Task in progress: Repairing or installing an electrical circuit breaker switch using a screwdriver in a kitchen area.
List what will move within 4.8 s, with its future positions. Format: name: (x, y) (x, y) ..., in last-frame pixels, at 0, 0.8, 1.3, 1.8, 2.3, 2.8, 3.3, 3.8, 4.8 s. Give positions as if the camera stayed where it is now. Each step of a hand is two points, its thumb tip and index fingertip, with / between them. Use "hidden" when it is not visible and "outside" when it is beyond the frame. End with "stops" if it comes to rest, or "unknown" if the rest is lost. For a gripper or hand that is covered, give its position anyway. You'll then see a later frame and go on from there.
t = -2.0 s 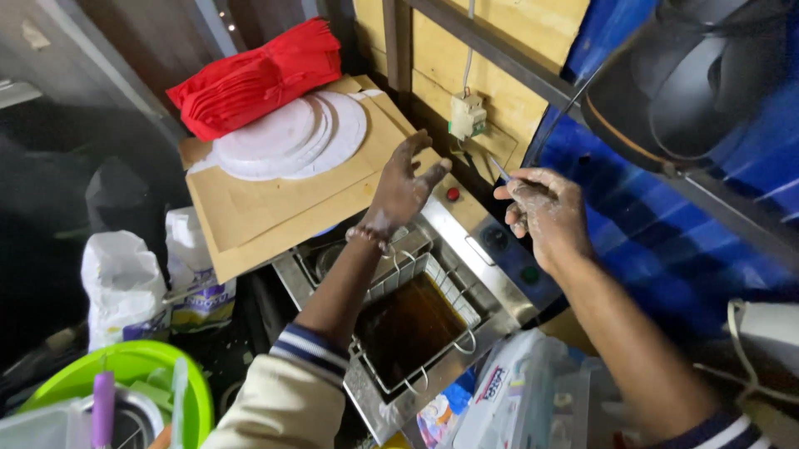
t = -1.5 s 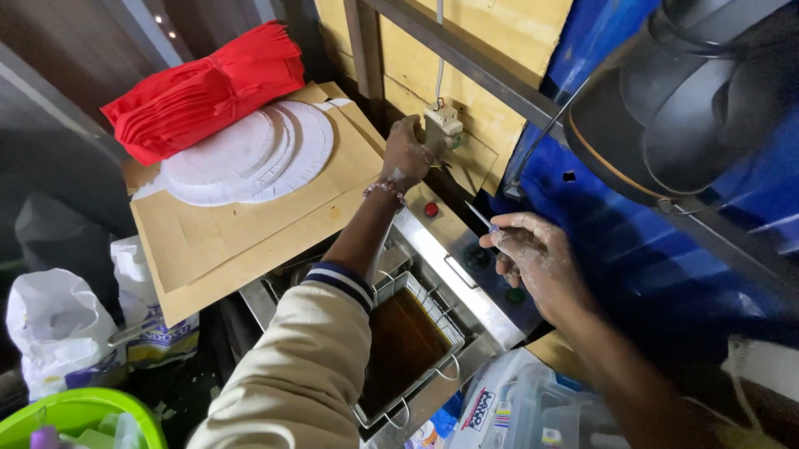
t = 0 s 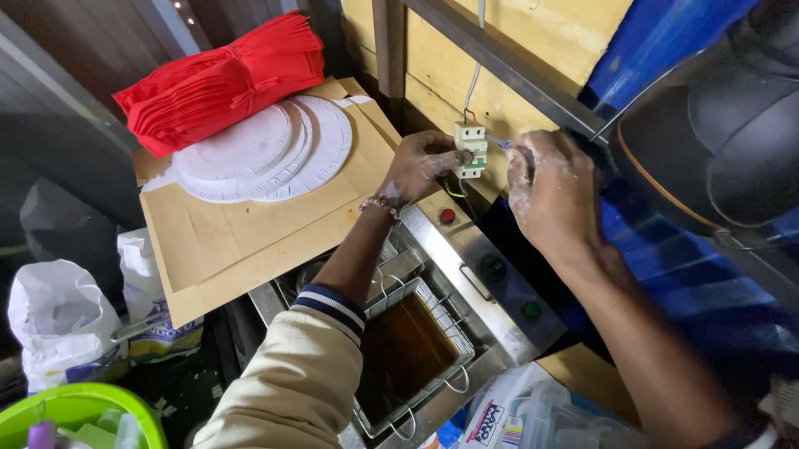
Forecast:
clear blue tester screwdriver: (502, 145) (496, 141) (497, 142) (500, 142) (502, 175) (507, 188) (509, 187) (503, 176) (496, 176)
left hand: (473, 156)/(459, 145) (472, 157)/(459, 144) (475, 158)/(460, 146) (479, 160)/(461, 150) (470, 151)/(456, 145) (464, 142)/(459, 151) (467, 138)/(462, 153) (464, 142)/(459, 149) (477, 148)/(462, 148)
right hand: (515, 150)/(517, 141) (502, 154)/(510, 145) (504, 157)/(515, 142) (504, 152)/(516, 151) (502, 185)/(511, 183) (511, 199)/(515, 195) (511, 199)/(514, 185) (507, 189)/(501, 174) (507, 184)/(496, 178)

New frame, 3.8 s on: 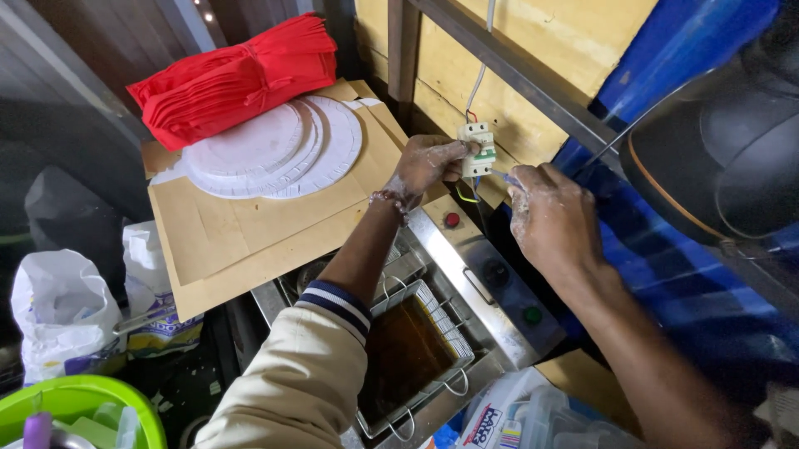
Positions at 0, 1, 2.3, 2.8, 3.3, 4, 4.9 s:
clear blue tester screwdriver: (511, 180) (503, 180) (506, 183) (502, 185) (503, 186) (510, 184) (503, 245)
left hand: (473, 145)/(467, 152) (485, 152)/(469, 152) (489, 154)/(472, 154) (490, 155)/(473, 153) (488, 155)/(468, 154) (496, 157)/(474, 155) (497, 161)/(469, 152)
right hand: (514, 193)/(509, 178) (515, 188)/(503, 182) (508, 190)/(507, 182) (504, 191)/(506, 191) (520, 187)/(519, 198) (518, 193)/(520, 191) (512, 248)/(511, 245)

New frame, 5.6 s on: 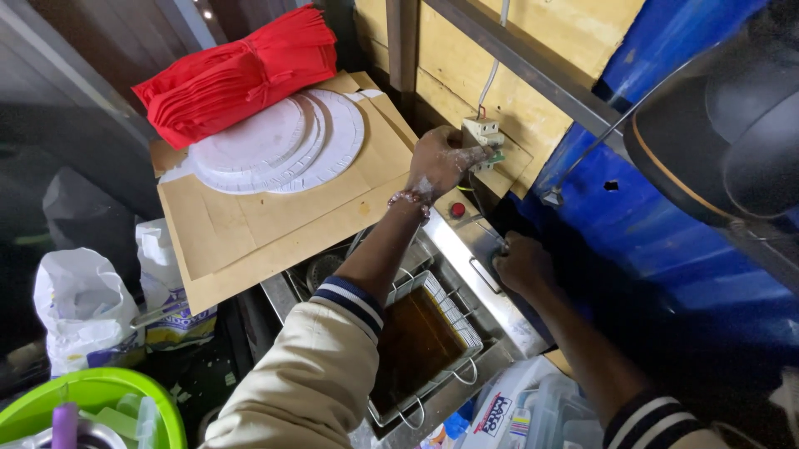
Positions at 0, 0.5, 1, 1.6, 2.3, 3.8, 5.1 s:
clear blue tester screwdriver: (498, 241) hidden hidden hidden (514, 174) (519, 173) (521, 171)
right hand: (495, 258)/(500, 247) (481, 260)/(482, 262) (497, 256)/(506, 250) (493, 241)/(504, 258) (505, 128)/(496, 166) (512, 134)/(502, 156) (519, 132)/(514, 164)

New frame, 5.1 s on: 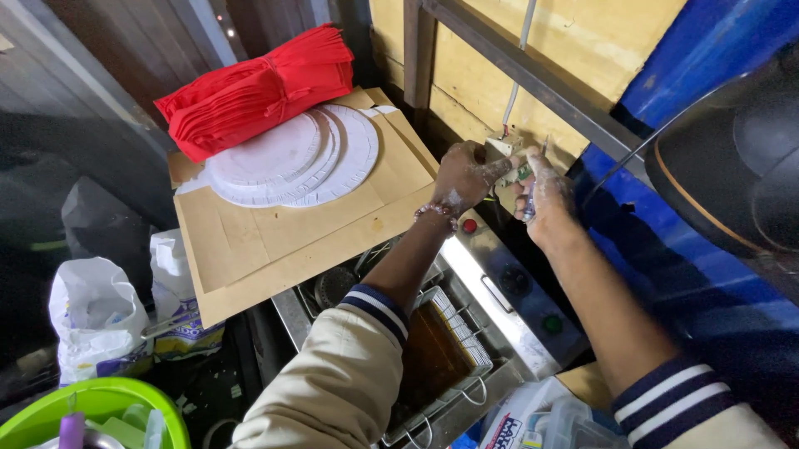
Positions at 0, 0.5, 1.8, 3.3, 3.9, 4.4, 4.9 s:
clear blue tester screwdriver: (533, 190) (537, 181) (534, 181) (507, 221) (517, 225) (513, 213) (524, 208)
left hand: (518, 164)/(491, 160) (511, 166)/(492, 158) (508, 174)/(490, 155) (509, 159)/(484, 148) (491, 158)/(481, 145) (494, 162)/(486, 148) (497, 163)/(488, 147)
right hand: (531, 151)/(526, 182) (521, 155)/(521, 182) (520, 170)/(522, 175) (510, 231)/(516, 211) (512, 262)/(510, 210) (517, 243)/(507, 198) (538, 234)/(520, 196)

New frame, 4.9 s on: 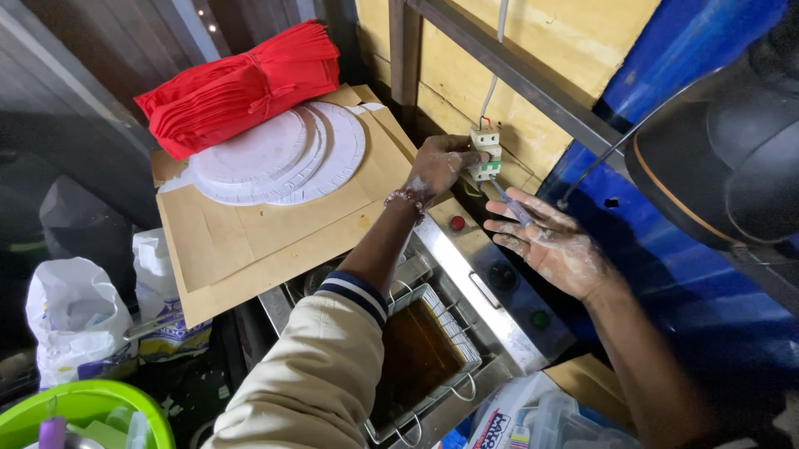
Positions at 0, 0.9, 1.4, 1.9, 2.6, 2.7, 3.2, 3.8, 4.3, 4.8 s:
clear blue tester screwdriver: (512, 203) (528, 192) (534, 189) (536, 183) (538, 184) (539, 184) (538, 183) (521, 188) stops
right hand: (526, 229)/(508, 192) (568, 203)/(526, 177) (576, 193)/(531, 174) (578, 185)/(533, 170) (580, 185)/(535, 173) (581, 184)/(536, 172) (577, 188)/(537, 172) (555, 195)/(519, 175) (558, 192)/(523, 175) (561, 199)/(541, 185)

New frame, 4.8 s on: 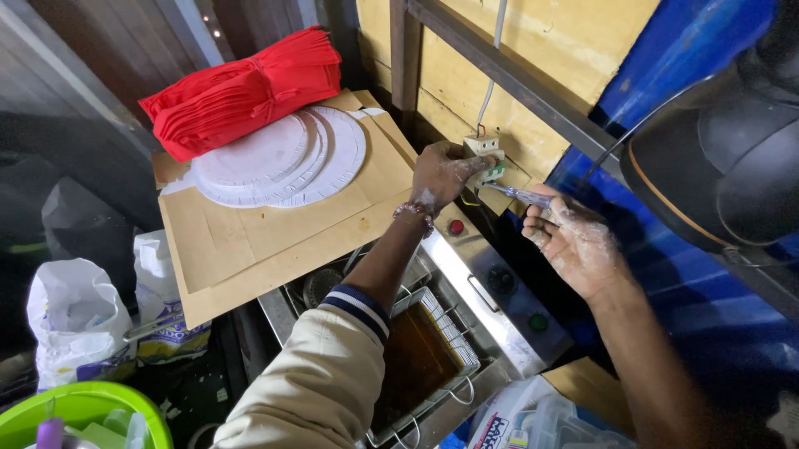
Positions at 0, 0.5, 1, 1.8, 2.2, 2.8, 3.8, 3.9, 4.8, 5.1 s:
clear blue tester screwdriver: (522, 196) (524, 196) (522, 195) (514, 198) (506, 201) (504, 201) (505, 203) (508, 199) (530, 187) (520, 168)
right hand: (558, 204)/(539, 190) (563, 206)/(540, 187) (560, 208)/(538, 189) (547, 210)/(530, 191) (529, 216)/(515, 195) (522, 217)/(515, 199) (525, 216)/(510, 193) (532, 211)/(517, 191) (557, 205)/(540, 177) (541, 187)/(528, 161)

